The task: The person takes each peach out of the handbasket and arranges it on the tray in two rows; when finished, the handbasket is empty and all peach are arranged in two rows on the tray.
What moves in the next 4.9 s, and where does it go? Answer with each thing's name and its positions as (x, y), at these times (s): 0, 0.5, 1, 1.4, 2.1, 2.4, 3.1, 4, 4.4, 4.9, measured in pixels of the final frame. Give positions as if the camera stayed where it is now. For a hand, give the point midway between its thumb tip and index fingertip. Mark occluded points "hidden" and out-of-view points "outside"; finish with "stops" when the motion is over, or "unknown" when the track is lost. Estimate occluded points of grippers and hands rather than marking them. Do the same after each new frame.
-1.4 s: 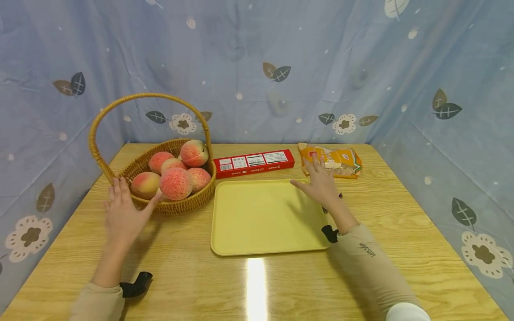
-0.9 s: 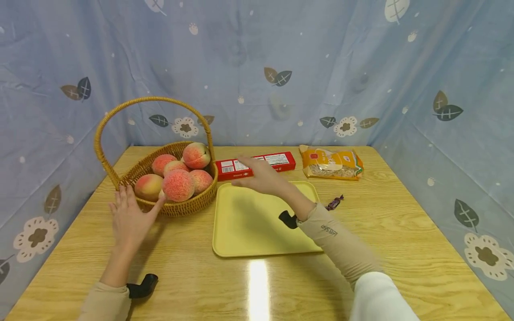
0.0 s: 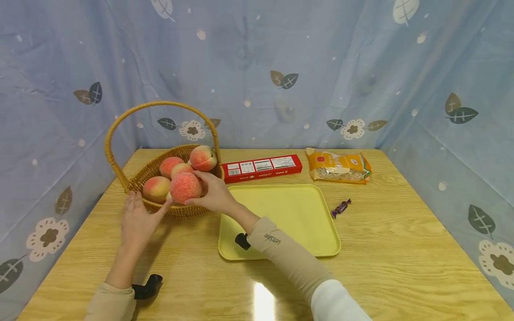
pink-red peach: (186, 187) (185, 187) (200, 179) (224, 172) (236, 188) (235, 191) stops
right hand: (187, 187) (186, 186) (199, 180) (226, 171) (238, 187) (235, 190) (236, 179) (202, 184) (203, 188) (199, 176)

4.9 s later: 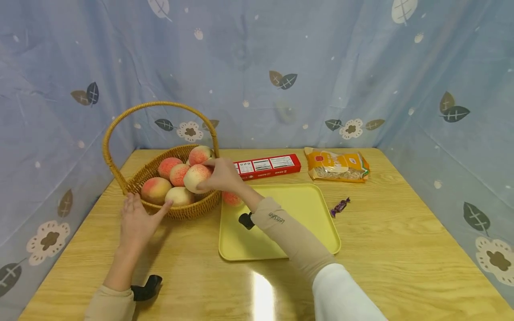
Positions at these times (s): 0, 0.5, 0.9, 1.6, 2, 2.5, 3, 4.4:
cream and pink peach: (198, 178) (219, 170) (246, 173) (260, 183) (259, 188) stops
right hand: (198, 176) (220, 168) (248, 171) (261, 181) (260, 186) (259, 184) (258, 178) (197, 162)

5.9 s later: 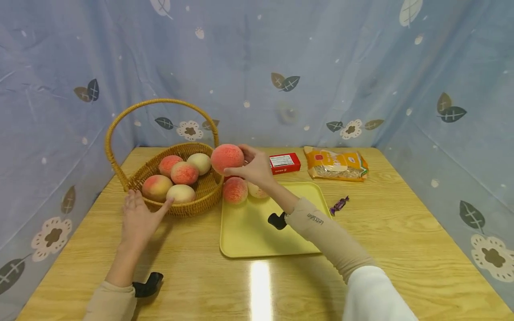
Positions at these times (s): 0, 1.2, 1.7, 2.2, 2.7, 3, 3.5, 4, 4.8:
red and yellow peach: (227, 160) (290, 177) (287, 187) stops
right hand: (229, 158) (293, 177) (291, 186) (292, 185) (288, 184) (289, 184) (262, 166) (202, 185) (183, 201)

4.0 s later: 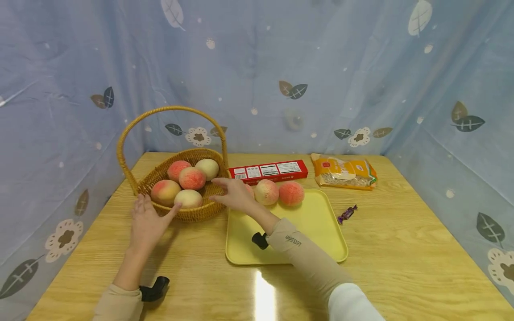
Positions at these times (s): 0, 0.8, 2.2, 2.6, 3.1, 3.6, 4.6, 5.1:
pale cream peach with blush: (188, 200) (187, 199) (221, 178) (252, 180) (289, 183) (317, 184) (317, 194) (317, 193)
right hand: (209, 190) (190, 205) (228, 175) (263, 176) (298, 180) (324, 183) (319, 193) (320, 191)

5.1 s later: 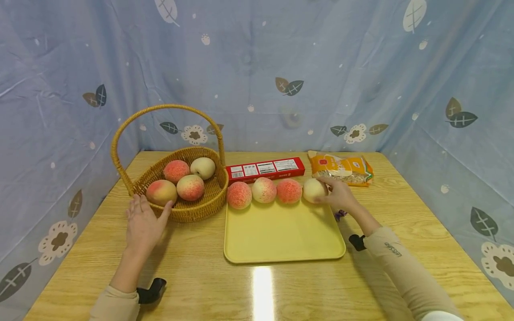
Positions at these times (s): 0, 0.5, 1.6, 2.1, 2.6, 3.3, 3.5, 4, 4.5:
speckled red and cream peach: (190, 187) (190, 187) (190, 187) (190, 187) (188, 189) (196, 185) (197, 186) (198, 178) (215, 192)
right hand: (317, 189) (319, 187) (260, 178) (206, 186) (188, 187) (192, 184) (194, 184) (197, 178) (216, 190)

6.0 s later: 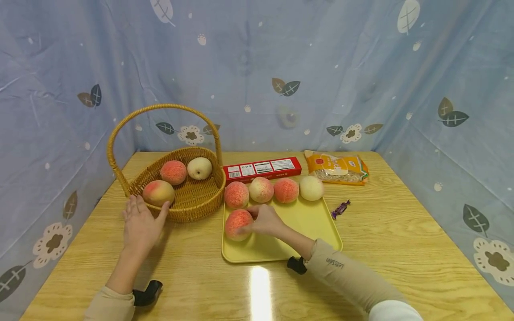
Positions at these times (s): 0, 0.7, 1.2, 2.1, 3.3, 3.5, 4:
yellow peach with red blush: (158, 193) (158, 193) (158, 193) (158, 193) (159, 190) (160, 183) (163, 180)
right hand: (240, 223) (234, 203) (192, 183) (162, 172) (159, 192) (159, 184) (166, 178)

